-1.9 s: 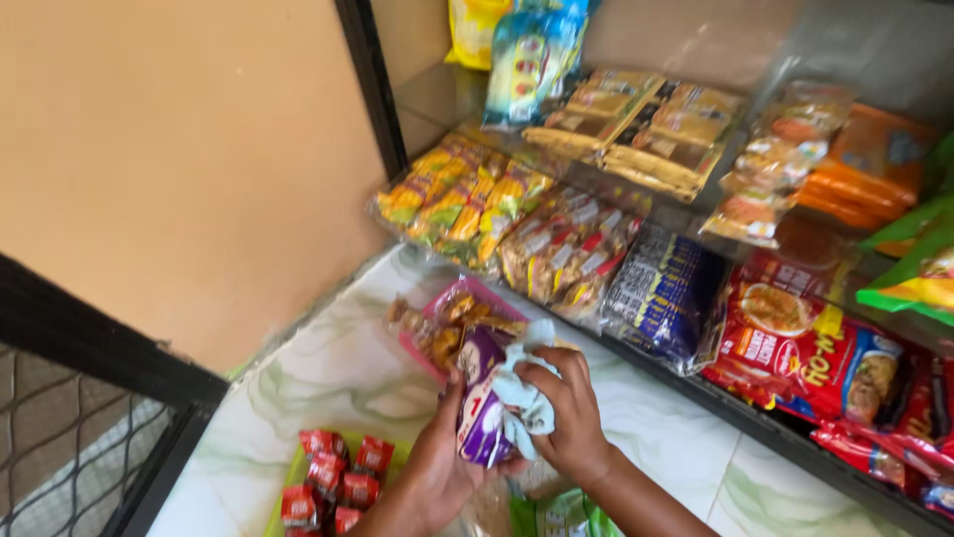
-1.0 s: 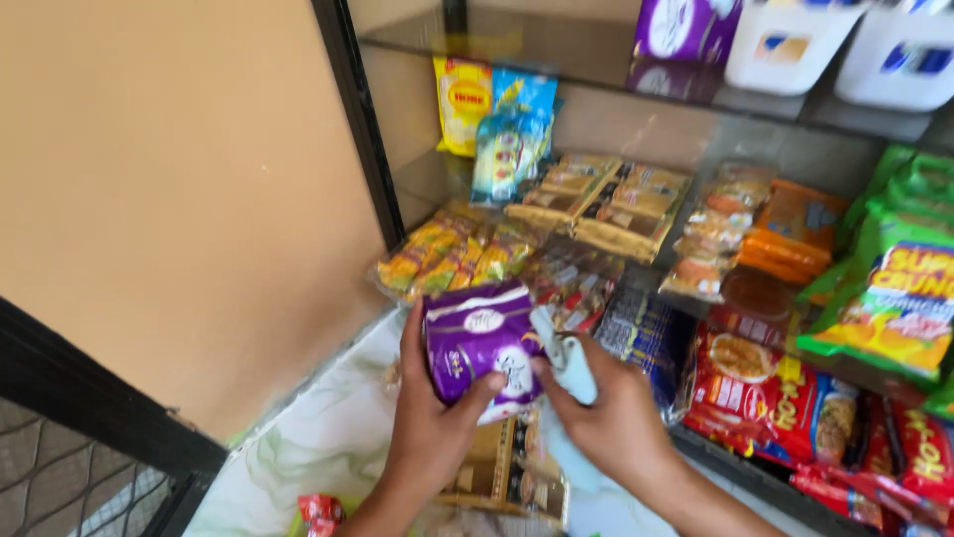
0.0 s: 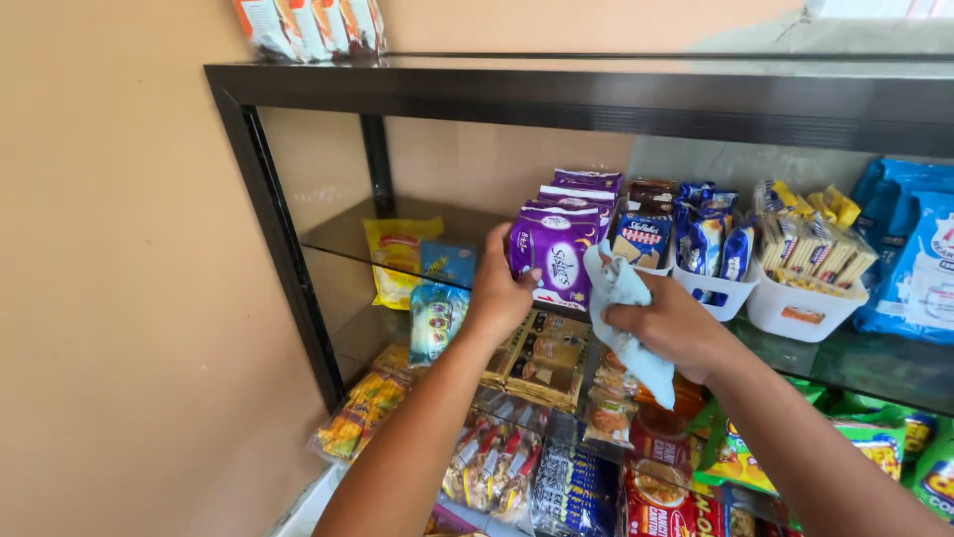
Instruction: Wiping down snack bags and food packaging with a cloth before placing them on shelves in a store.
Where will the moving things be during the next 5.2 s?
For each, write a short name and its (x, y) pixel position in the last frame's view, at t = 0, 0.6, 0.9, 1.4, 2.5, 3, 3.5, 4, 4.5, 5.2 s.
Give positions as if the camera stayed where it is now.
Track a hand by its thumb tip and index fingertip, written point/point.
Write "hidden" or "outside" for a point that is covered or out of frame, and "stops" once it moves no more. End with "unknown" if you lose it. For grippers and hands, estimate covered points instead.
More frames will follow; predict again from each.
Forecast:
light blue cloth: (623, 313) (624, 342) (644, 373) outside outside outside outside outside outside outside
left hand: (539, 268)/(512, 222) (544, 280)/(495, 210) (544, 292)/(493, 225) outside/(551, 493) outside outside outside outside outside outside
right hand: (606, 314)/(595, 297) (606, 346)/(595, 311) (618, 391)/(607, 333) outside outside outside outside outside outside outside

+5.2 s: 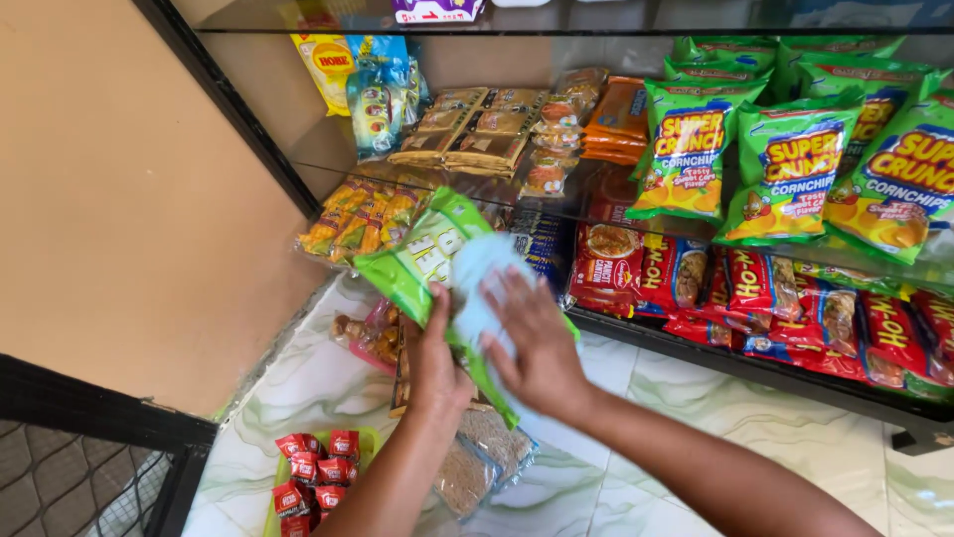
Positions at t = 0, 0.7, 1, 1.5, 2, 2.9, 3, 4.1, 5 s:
light blue cloth: (484, 283) (548, 312) (559, 345) (602, 315) (502, 345) (525, 308) (499, 336) (567, 307) (443, 371)
green Fudgee Barr pack: (455, 295) (474, 309) (476, 322) (505, 298) (479, 318) (487, 326) (485, 311) (512, 280) (475, 289)
left hand: (434, 289)/(437, 274) (441, 289)/(443, 271) (444, 290)/(462, 276) (427, 309)/(498, 273) (457, 293)/(506, 281) (457, 300)/(507, 291) (453, 298)/(500, 288) (457, 296)/(440, 272) (409, 316)/(460, 278)
right hand: (485, 338)/(486, 287) (532, 274)/(531, 279) (516, 332)/(519, 293) (557, 281)/(532, 281) (482, 338)/(478, 283) (502, 294)/(524, 244) (482, 323)/(491, 272) (532, 297)/(552, 262) (438, 425)/(429, 329)

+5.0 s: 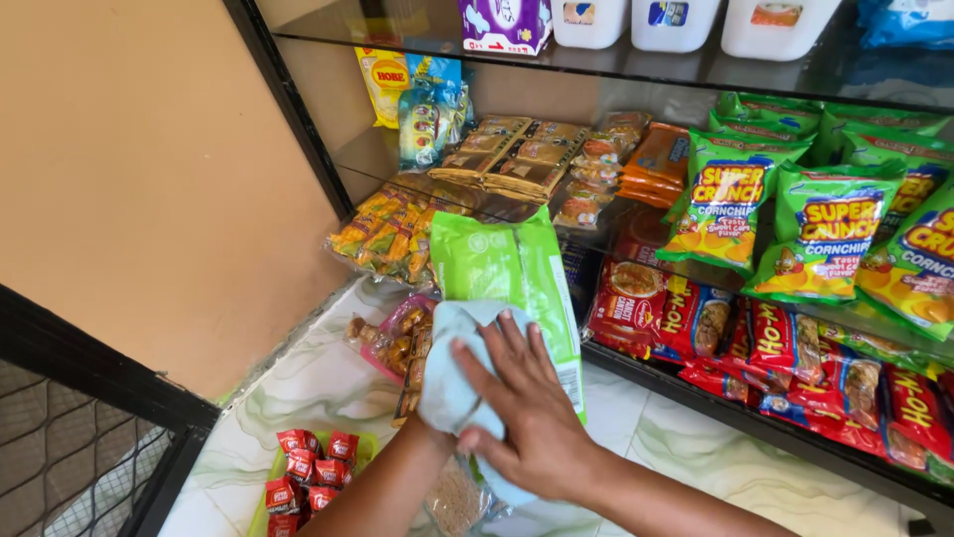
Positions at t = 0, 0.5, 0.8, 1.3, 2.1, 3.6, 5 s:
light blue cloth: (470, 380) (506, 359) (607, 349) (598, 340) (530, 321) (558, 357) (610, 338)
green Fudgee Barr pack: (510, 306) (503, 330) (514, 336) (534, 352) (472, 288) (538, 397) (555, 412)
left hand: (442, 324)/(492, 295) (435, 303)/(510, 295) (433, 297)/(516, 295) (473, 309)/(526, 311) (485, 325)/(496, 305) (552, 383)/(542, 352) (579, 404)/(571, 341)
right hand: (458, 433)/(462, 338) (489, 367)/(530, 297) (569, 282)/(535, 302) (577, 291)/(585, 313) (513, 348)/(545, 307) (522, 361)/(548, 335) (570, 334)/(597, 308)

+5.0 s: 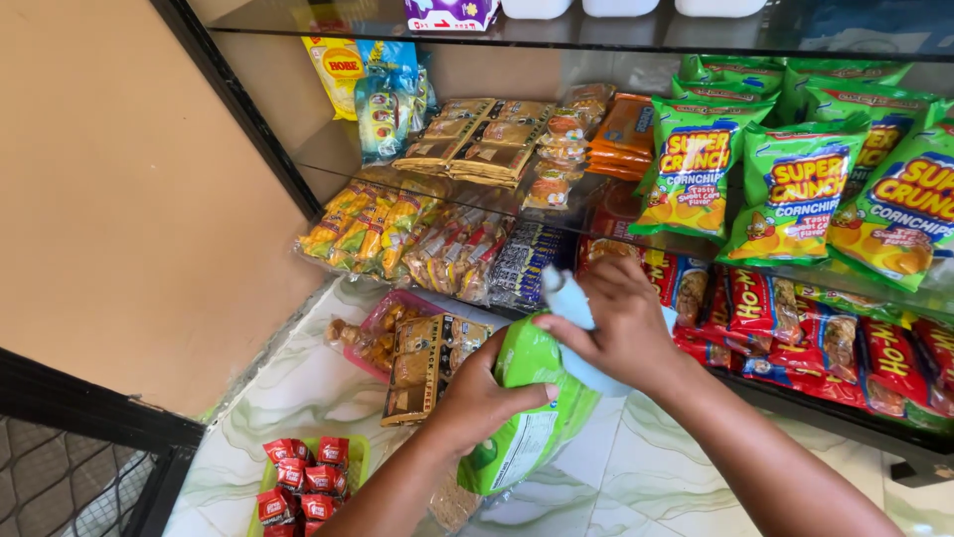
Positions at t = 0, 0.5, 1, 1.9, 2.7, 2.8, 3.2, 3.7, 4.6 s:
light blue cloth: (578, 325) (599, 312) (592, 312) (654, 328) (611, 396) (625, 391) (617, 322) (509, 342) (563, 386)
green Fudgee Barr pack: (532, 403) (544, 414) (536, 400) (523, 371) (536, 328) (543, 320) (489, 325) (455, 290) (428, 281)
left hand: (554, 393)/(543, 329) (563, 396)/(555, 337) (544, 387)/(533, 329) (522, 358)/(503, 314) (453, 303)/(427, 279) (452, 306)/(438, 284) (473, 323)/(493, 309) (440, 327)/(459, 296) (425, 309)/(426, 270)
right hand: (537, 325)/(563, 295) (570, 296)/(581, 284) (574, 303)/(589, 289) (677, 233)/(635, 264) (566, 336)/(548, 313) (583, 333)/(547, 314) (603, 264)/(594, 262) (438, 390)/(465, 320) (538, 309)/(523, 331)

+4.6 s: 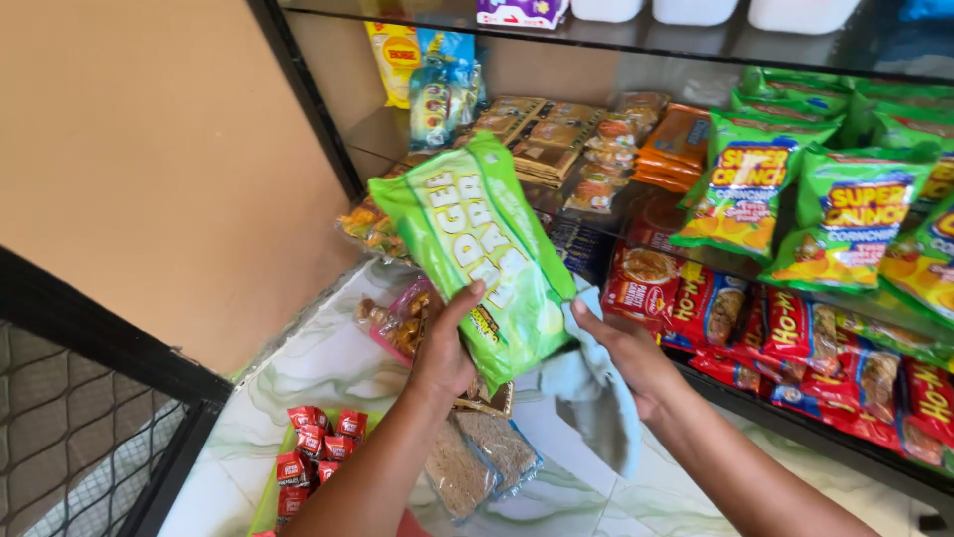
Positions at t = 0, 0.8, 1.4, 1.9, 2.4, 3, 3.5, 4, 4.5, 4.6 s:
light blue cloth: (596, 380) (638, 356) (567, 418) (619, 404) (643, 437) (676, 410) (742, 372) (683, 324) (729, 337) (745, 339)
green Fudgee Barr pack: (477, 261) (468, 274) (471, 264) (509, 277) (528, 317) (550, 305) (542, 319) (635, 369) (643, 386) (643, 383)
left hand: (474, 287)/(475, 251) (449, 286)/(466, 261) (481, 294)/(476, 263) (492, 282)/(501, 259) (517, 338)/(520, 307) (535, 336)/(538, 295) (539, 333)/(537, 303) (612, 375)/(622, 340) (623, 399)/(639, 363) (623, 398)/(640, 363)
right hand: (580, 301)/(560, 323) (635, 315)/(627, 318) (550, 349)/(539, 357) (605, 345)/(591, 347) (619, 374)/(613, 383) (658, 354)/(645, 344) (745, 297)/(731, 305) (664, 315)/(675, 272) (692, 308)/(690, 301) (719, 284)/(705, 290)

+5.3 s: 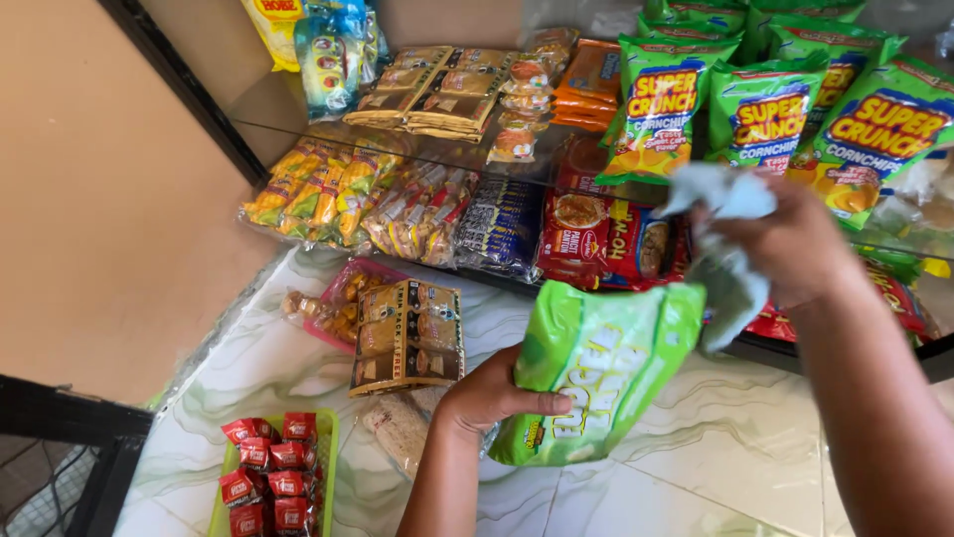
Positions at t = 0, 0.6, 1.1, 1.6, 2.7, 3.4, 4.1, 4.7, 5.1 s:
light blue cloth: (723, 246) (628, 307) (647, 327) (578, 333) (560, 367) (527, 310) (444, 247) (270, 18) outside
green Fudgee Barr pack: (596, 373) (581, 390) (570, 384) (537, 352) (459, 301) (433, 230) (322, 154) outside outside
left hand: (565, 404)/(576, 350) (572, 410)/(581, 355) (559, 404)/(572, 353) (505, 346)/(525, 323) (413, 299)/(413, 265) (404, 286)/(387, 249) (232, 201)/(234, 162) outside outside
right hand: (696, 235)/(691, 206) (618, 302)/(578, 276) (632, 316)/(619, 280) (561, 320)/(588, 296) (534, 366)/(534, 307) (520, 325)/(512, 253) (450, 274)/(440, 193) outside outside

